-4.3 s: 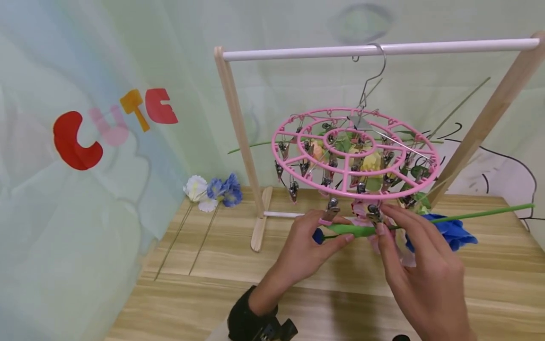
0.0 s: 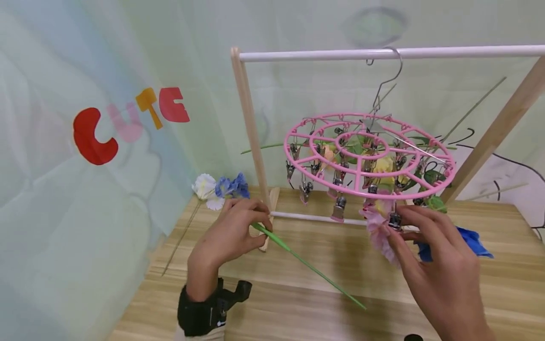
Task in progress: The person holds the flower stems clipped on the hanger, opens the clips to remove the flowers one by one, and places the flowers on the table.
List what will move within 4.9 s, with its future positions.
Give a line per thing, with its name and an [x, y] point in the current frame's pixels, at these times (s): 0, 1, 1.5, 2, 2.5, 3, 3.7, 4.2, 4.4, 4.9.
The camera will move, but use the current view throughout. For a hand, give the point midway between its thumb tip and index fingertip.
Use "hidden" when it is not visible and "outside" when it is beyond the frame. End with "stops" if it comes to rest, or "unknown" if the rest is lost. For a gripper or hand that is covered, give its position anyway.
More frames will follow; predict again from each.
small blue tulip with green stem: [281, 243] [260, 243] [254, 237] [255, 223] [253, 220] [247, 224] [237, 225] stops
left hand: [258, 236] [242, 231] [234, 220] [232, 212] [229, 210] [230, 209] [230, 208] [231, 214] stops

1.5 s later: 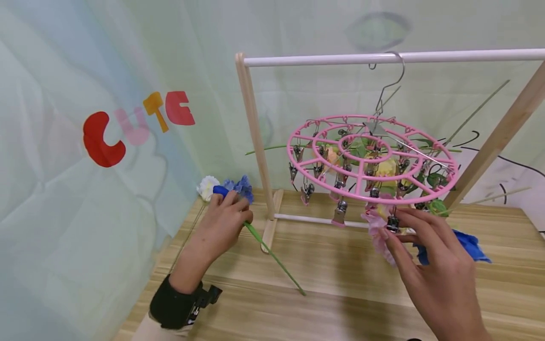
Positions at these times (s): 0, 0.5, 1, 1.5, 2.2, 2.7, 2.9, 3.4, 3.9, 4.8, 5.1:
small blue tulip with green stem: [257, 237] [258, 224] [256, 220] [250, 224] [241, 225] [242, 228] [243, 227] [242, 227] [243, 228] [256, 221] [256, 221]
left hand: [237, 220] [236, 212] [234, 210] [234, 210] [234, 208] [235, 214] [236, 214] [238, 215] [240, 214] [271, 233] [303, 247]
right hand: [377, 225] [376, 226] [376, 225] [373, 225] [376, 222] [383, 224] [383, 224] [385, 222] [389, 224] [493, 210] [486, 202]

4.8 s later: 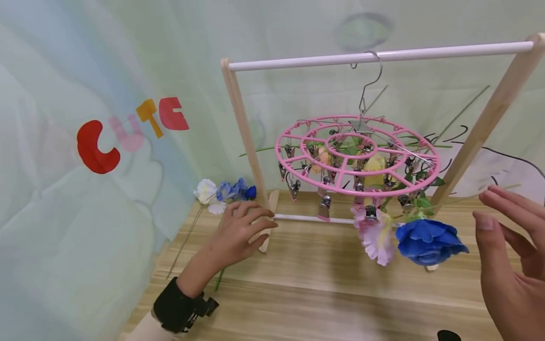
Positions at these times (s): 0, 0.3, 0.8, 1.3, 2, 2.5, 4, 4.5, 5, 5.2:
large blue rose with leafy stem: [427, 242] [427, 242] [427, 242] [394, 237] [350, 221] [330, 215] [310, 213] [312, 211] [312, 205] [310, 213]
left hand: [263, 231] [292, 244] [349, 262] [381, 247] [343, 222] [322, 213] [301, 211] [303, 209] [306, 202] [322, 211]
right hand: [471, 203] [465, 195] [428, 211] [400, 224] [386, 215] [394, 210] [390, 209] [388, 211] [386, 213] [383, 215]

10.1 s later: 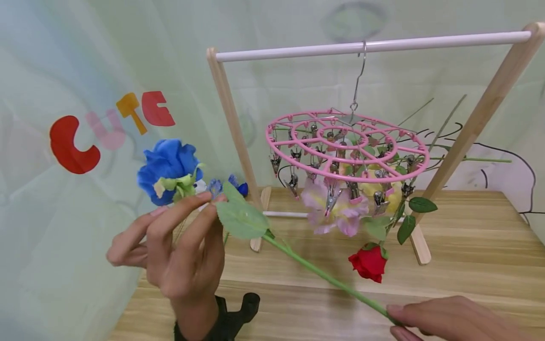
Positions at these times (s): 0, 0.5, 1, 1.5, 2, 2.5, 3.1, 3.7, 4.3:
large blue rose with leafy stem: [170, 171] [191, 135] [217, 130] [198, 130] [206, 141] [228, 156] [238, 161] [248, 173] [253, 182]
left hand: [214, 207] [207, 185] [214, 185] [203, 183] [207, 188] [222, 192] [228, 195] [234, 200] [237, 204]

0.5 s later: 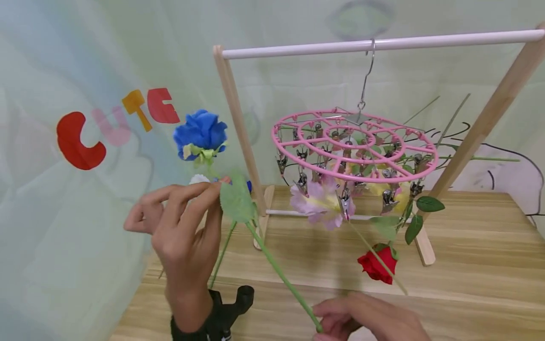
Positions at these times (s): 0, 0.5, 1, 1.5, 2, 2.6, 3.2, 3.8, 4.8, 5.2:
large blue rose with leafy stem: [201, 136] [226, 130] [208, 130] [214, 142] [233, 156] [243, 162] [252, 174] [256, 182] [261, 186] [261, 186]
left hand: [215, 187] [221, 187] [209, 185] [213, 189] [227, 193] [232, 196] [238, 201] [241, 205] [243, 210] [242, 206]
right hand: [312, 324] [276, 302] [261, 296] [239, 286] [242, 284] [245, 284] [246, 283] [247, 281] [250, 279] [267, 260]

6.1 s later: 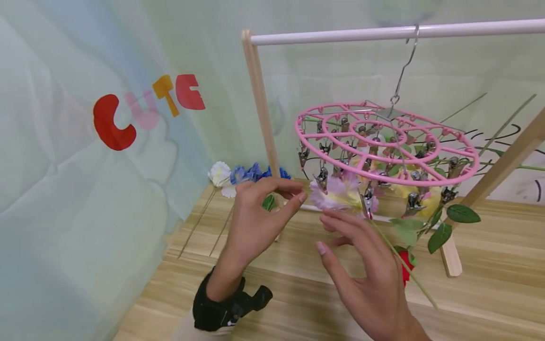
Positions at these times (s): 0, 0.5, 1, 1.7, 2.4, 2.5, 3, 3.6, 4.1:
pink and yellow flower: [341, 193] [347, 193] [354, 184] [355, 183] [357, 178] [358, 178] [351, 176] [350, 177] [352, 183]
left hand: [294, 193] [323, 201] [350, 207] [355, 209] [352, 208] [352, 207] [352, 205] [352, 210] [354, 215]
right hand: [309, 230] [320, 225] [332, 219] [352, 213] [378, 207] [379, 206] [378, 208] [377, 209] [370, 209]

